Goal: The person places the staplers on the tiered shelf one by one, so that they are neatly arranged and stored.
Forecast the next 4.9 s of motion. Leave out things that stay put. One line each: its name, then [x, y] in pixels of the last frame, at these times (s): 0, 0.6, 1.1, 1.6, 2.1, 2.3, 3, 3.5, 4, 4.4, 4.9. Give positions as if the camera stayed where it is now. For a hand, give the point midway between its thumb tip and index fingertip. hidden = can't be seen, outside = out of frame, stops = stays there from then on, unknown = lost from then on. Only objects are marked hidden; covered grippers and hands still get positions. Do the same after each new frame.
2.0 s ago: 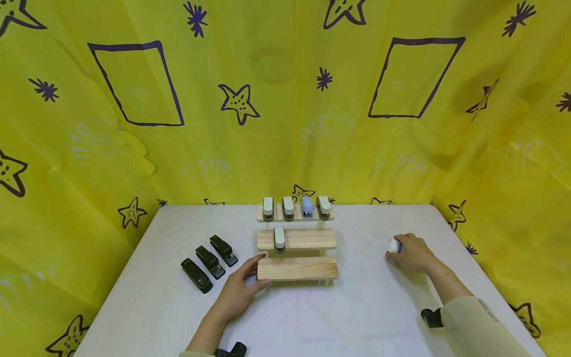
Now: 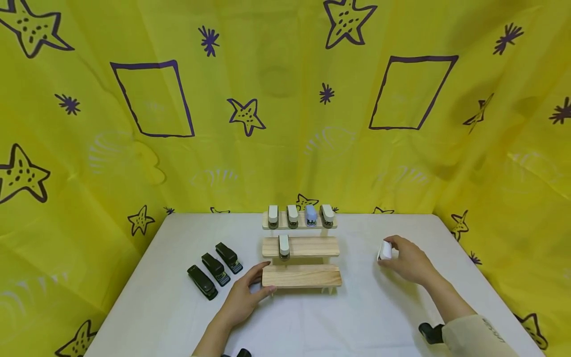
small white stapler: [385, 251] [379, 251] [369, 250] [354, 251] [333, 252] [325, 252] [306, 249] stops
right hand: [387, 253] [380, 254] [369, 252] [355, 252] [335, 253] [327, 253] [308, 250] [305, 246] [306, 245] [306, 245] [324, 248]

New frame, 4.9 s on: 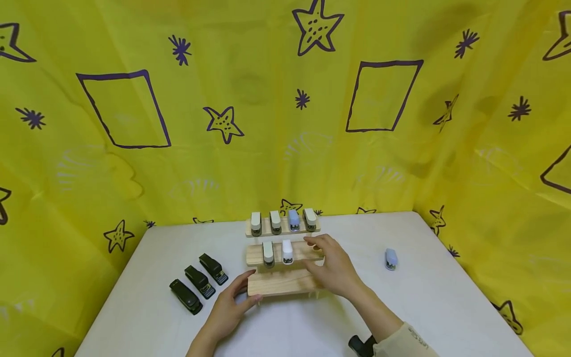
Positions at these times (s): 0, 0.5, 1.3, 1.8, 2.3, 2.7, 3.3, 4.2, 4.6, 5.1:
small light blue stapler: [391, 259] [391, 259] [391, 259] [391, 259] [391, 259] [389, 256] [390, 257] [389, 257] [383, 256] [368, 255]
right hand: [307, 251] [327, 247] [358, 241] [372, 243] [384, 250] [391, 255] [394, 256] [393, 257] [386, 257] [369, 255]

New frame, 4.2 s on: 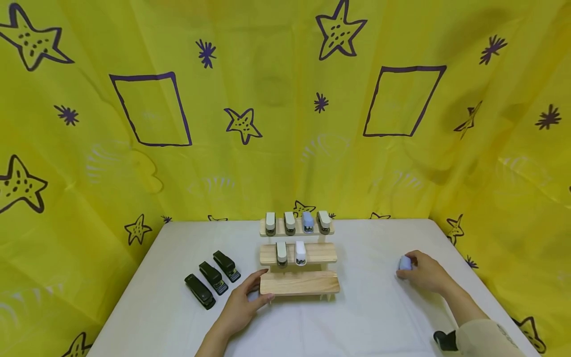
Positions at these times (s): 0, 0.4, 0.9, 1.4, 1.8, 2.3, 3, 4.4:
small light blue stapler: [404, 264] [398, 262] [382, 260] [367, 255] [360, 253] [350, 252] [338, 252] [321, 252]
right hand: [407, 264] [400, 263] [383, 261] [368, 255] [360, 253] [350, 253] [338, 253] [321, 252]

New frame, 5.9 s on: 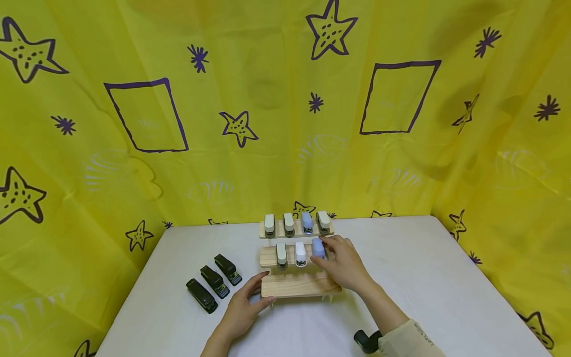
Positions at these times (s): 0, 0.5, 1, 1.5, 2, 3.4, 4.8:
right hand: [320, 247] [321, 249] [330, 252] [339, 260] [337, 273] [334, 282] [334, 281]

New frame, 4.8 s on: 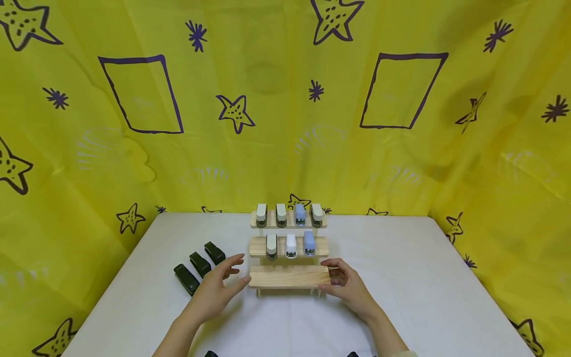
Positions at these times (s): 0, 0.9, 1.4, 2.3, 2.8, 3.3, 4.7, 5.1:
large black stapler: [215, 253] [215, 253] [215, 253] [217, 257] [216, 256] [220, 251] [238, 273] [242, 280]
left hand: [252, 266] [226, 251] [221, 253] [219, 253] [217, 250] [222, 245] [243, 266] [246, 273]

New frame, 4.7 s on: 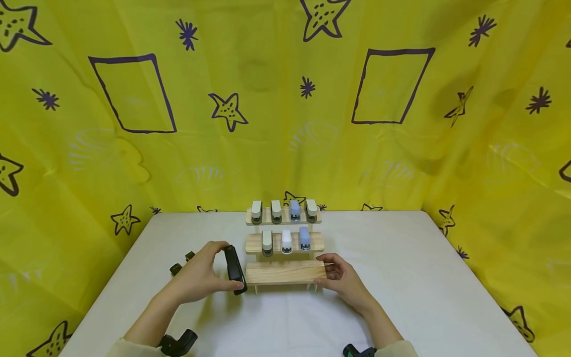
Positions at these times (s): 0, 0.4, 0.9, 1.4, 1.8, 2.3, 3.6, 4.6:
large black stapler: [235, 270] [239, 276] [244, 280] [251, 283] [260, 288] [271, 291] [295, 285] [305, 278]
left hand: [239, 263] [243, 270] [248, 274] [258, 278] [267, 284] [279, 286] [302, 280] [309, 268]

